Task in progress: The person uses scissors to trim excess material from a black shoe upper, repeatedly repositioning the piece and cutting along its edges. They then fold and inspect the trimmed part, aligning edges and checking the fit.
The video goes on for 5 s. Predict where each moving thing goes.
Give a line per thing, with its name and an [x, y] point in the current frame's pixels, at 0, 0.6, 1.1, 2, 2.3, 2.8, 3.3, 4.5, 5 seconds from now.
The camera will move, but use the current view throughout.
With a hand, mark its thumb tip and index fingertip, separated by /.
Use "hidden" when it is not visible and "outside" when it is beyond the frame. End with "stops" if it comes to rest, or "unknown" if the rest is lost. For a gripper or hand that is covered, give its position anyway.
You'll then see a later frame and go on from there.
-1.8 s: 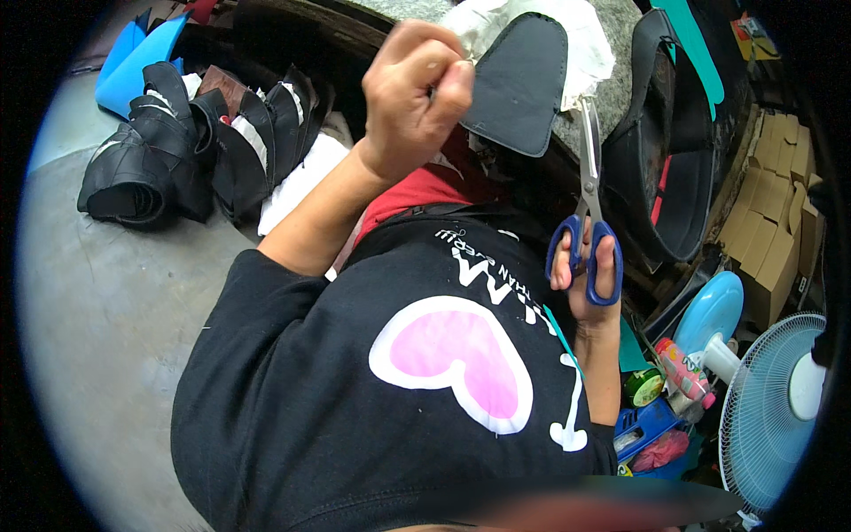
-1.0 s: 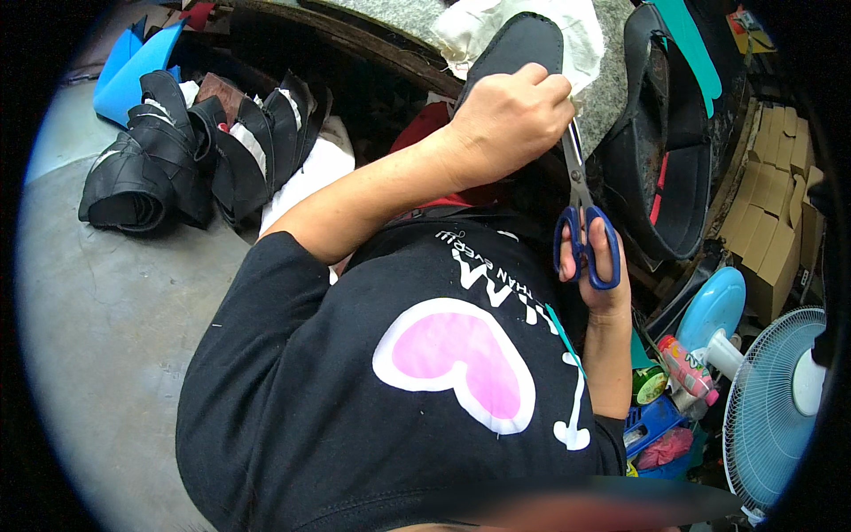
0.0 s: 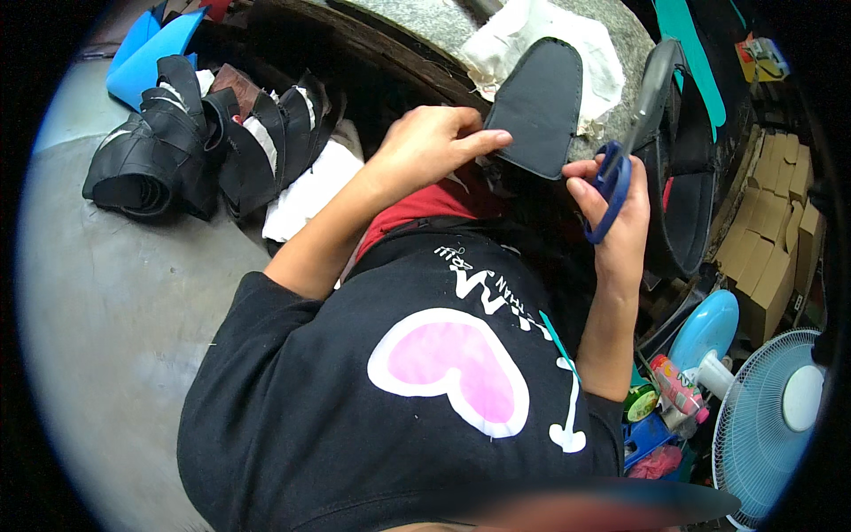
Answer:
blue-handled scissors: [626, 150] [591, 97] [590, 107] [587, 131] stops
black leather piece with white lining: [539, 102] [497, 54] [540, 72] [538, 76] [535, 68] [555, 89] [568, 78] [556, 139] [607, 138]
left hand: [497, 136]/[466, 142] [469, 86]/[475, 47] [498, 98]/[504, 52] [494, 102]/[506, 57] [493, 97]/[503, 54] [519, 95]/[510, 33] [555, 120]/[568, 105] [527, 132]/[544, 100] [596, 96]/[612, 46]
right hand: [568, 176]/[596, 157] [609, 127]/[622, 116] [586, 111]/[595, 113] [626, 111]/[636, 105] [602, 116]/[620, 116] [577, 123]/[581, 122] [576, 127]/[581, 122] [615, 148]/[625, 151] [681, 153]/[665, 154]

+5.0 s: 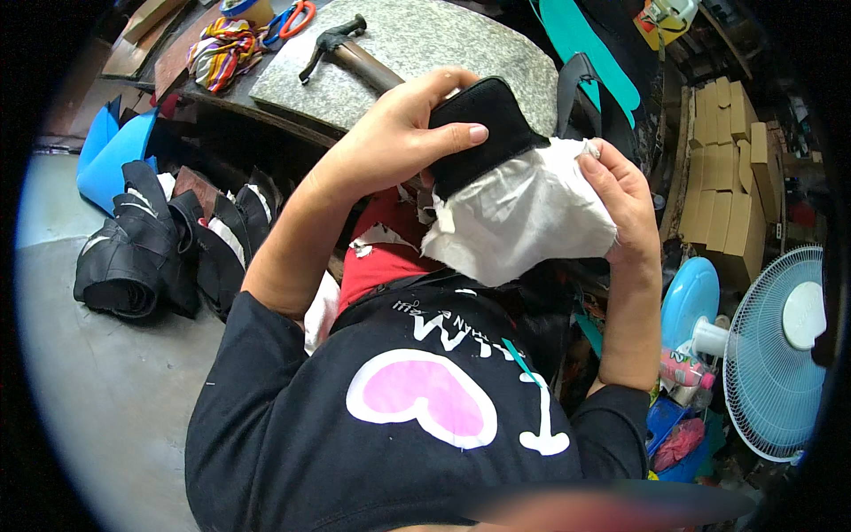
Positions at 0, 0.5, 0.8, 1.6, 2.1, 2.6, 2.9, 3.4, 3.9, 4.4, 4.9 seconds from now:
black leather piece with white lining: [505, 173] [515, 240] [504, 210] [414, 32] stops
black shoe upper: [590, 120] [590, 120] [590, 120] [578, 162] [558, 170] [559, 167] [554, 163] [572, 159] [557, 155] [556, 157] [566, 158]
left hand: [484, 140]/[491, 86] [523, 189]/[513, 175] [504, 114]/[493, 103] [532, 75]/[536, 89] [537, 96]/[538, 95] [526, 86]/[535, 95] [530, 85]/[539, 100] [526, 79]/[537, 85] [525, 76]/[536, 89] stops
right hand: [583, 157]/[568, 165] [564, 167]/[562, 179] [597, 147]/[580, 153] [653, 138]/[653, 111] [542, 122]/[539, 142] [567, 118]/[561, 103] [542, 115]/[542, 103] [604, 116]/[611, 122] [546, 107]/[541, 114] [545, 122]/[545, 110] [574, 98]/[590, 102]

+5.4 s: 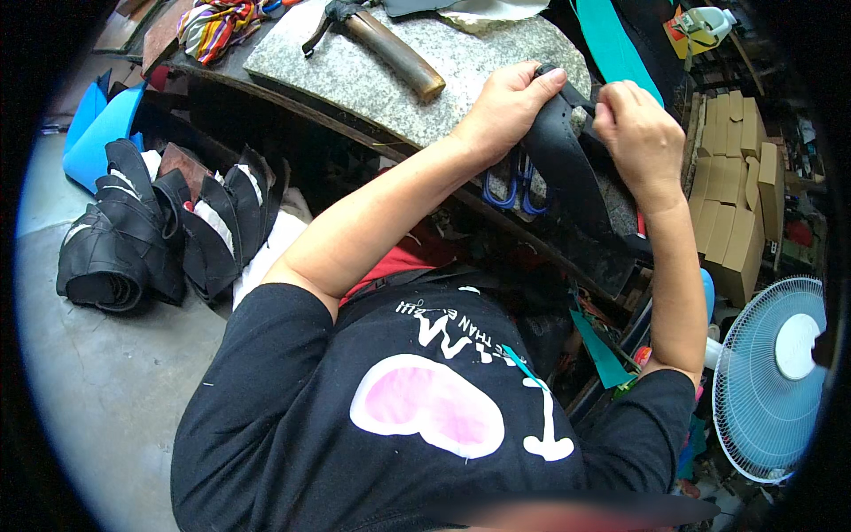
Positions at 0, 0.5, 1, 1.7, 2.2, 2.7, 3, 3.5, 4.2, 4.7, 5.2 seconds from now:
black shoe upper: [580, 165] [578, 166] [574, 166] [584, 165] [585, 165] [620, 153] [627, 166] [622, 173] stops
left hand: [559, 75]/[561, 96] [562, 81]/[565, 95] [564, 79]/[569, 98] [558, 73]/[567, 79] [546, 64]/[557, 76] [626, 168]/[619, 133] [628, 177]/[626, 133] [622, 165]/[619, 125] [622, 191]/[623, 154] [623, 197]/[625, 162] [610, 200]/[618, 161]
right hand: [591, 105]/[609, 103] [575, 121]/[578, 111] [590, 108]/[596, 106] [605, 132]/[593, 139] [622, 200]/[622, 183] [655, 153]/[640, 153] [651, 160]/[640, 152] [656, 212]/[646, 205] [647, 198]/[631, 195] [655, 175]/[639, 179] [652, 158]/[638, 172]

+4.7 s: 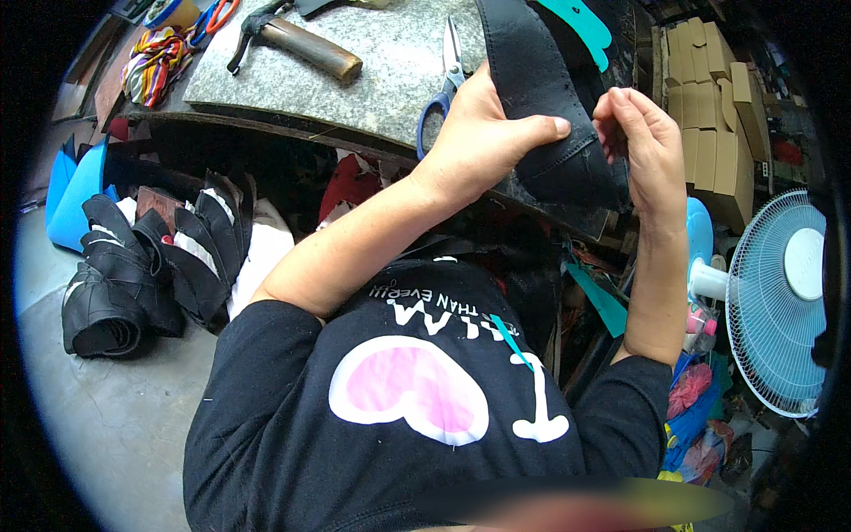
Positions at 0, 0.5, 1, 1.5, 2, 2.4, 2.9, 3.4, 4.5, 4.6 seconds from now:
black shoe upper: [556, 106] [558, 104] [549, 100] [551, 116] [555, 115] [554, 110] [547, 109] [505, 86] [509, 119] [504, 117]
left hand: [567, 123]/[561, 87] [553, 130]/[554, 89] [550, 119]/[557, 106] [546, 111]/[551, 97] [551, 109]/[555, 98] [546, 104]/[550, 92] [537, 99]/[538, 77] [448, 43]/[401, 1] [500, 66]/[501, 67] [499, 60]/[497, 60]
right hand: [602, 95]/[586, 104] [594, 79]/[584, 98] [575, 112]/[584, 105] [621, 96]/[617, 119] [578, 149]/[572, 142] [591, 148]/[566, 140] [595, 133]/[568, 128] [585, 121]/[593, 99] [540, 52]/[533, 36] [530, 58]/[527, 39]

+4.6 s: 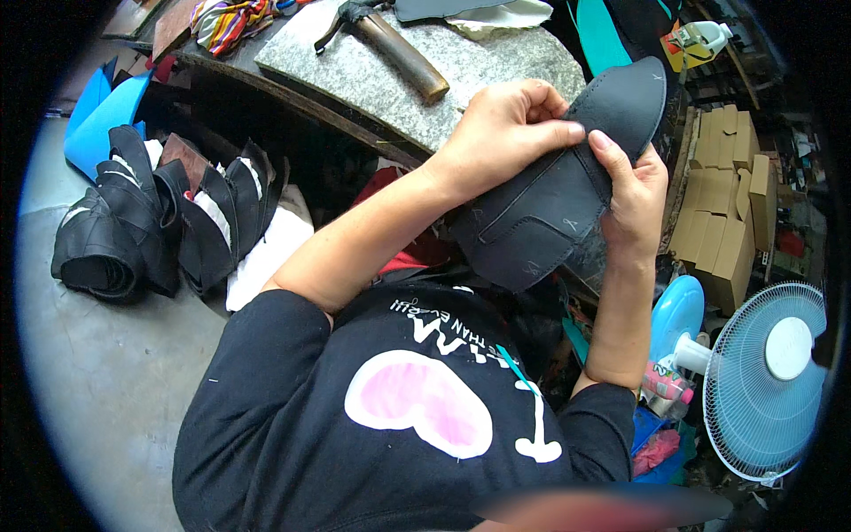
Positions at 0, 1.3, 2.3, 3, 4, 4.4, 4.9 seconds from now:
black shoe upper: [564, 178] [562, 197] [564, 201] [560, 198] [560, 210] stops
left hand: [576, 129]/[571, 126] [560, 157]/[568, 153] [560, 159]/[563, 145] [538, 113]/[524, 110] [560, 192]/[563, 189] [559, 179]/[557, 178] [551, 171]/[551, 173]
right hand: [601, 134]/[600, 114] [601, 165]/[586, 149] [594, 173]/[592, 154] [601, 179]/[593, 156] [600, 192]/[595, 169] [596, 188]/[593, 167] [591, 189]/[586, 169]

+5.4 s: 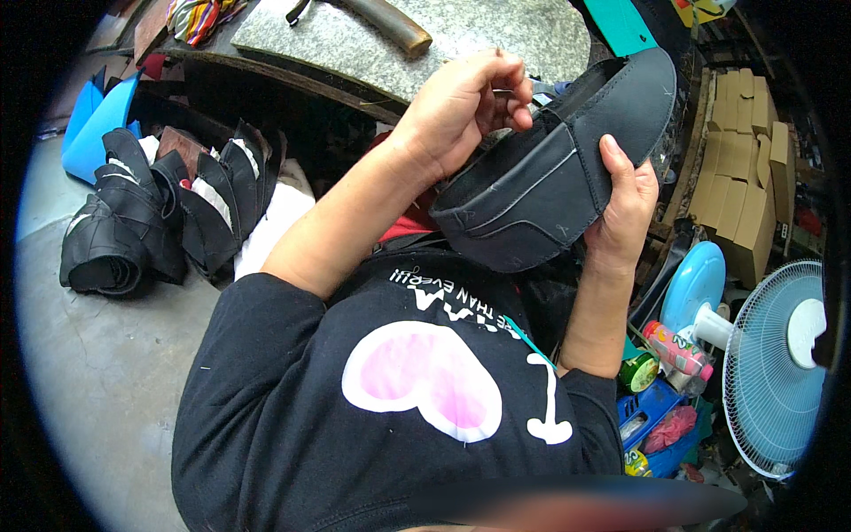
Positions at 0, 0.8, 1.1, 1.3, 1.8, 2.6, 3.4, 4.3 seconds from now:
black shoe upper: [558, 168] [559, 162] [563, 163] [564, 165] [560, 164] [582, 164] [546, 50] [598, 92]
left hand: [513, 56]/[519, 78] [562, 104]/[553, 108] [554, 119]/[559, 106] [556, 121]/[555, 107] [564, 94]/[550, 112] [568, 201]/[555, 184] [589, 167]/[610, 139] [601, 117]/[606, 88]
right hand: [605, 137]/[597, 119] [598, 146]/[594, 121] [604, 144]/[590, 122] [606, 142]/[586, 121] [604, 142]/[589, 117] [628, 146]/[617, 126] [657, 125]/[669, 95] [632, 104]/[632, 99]

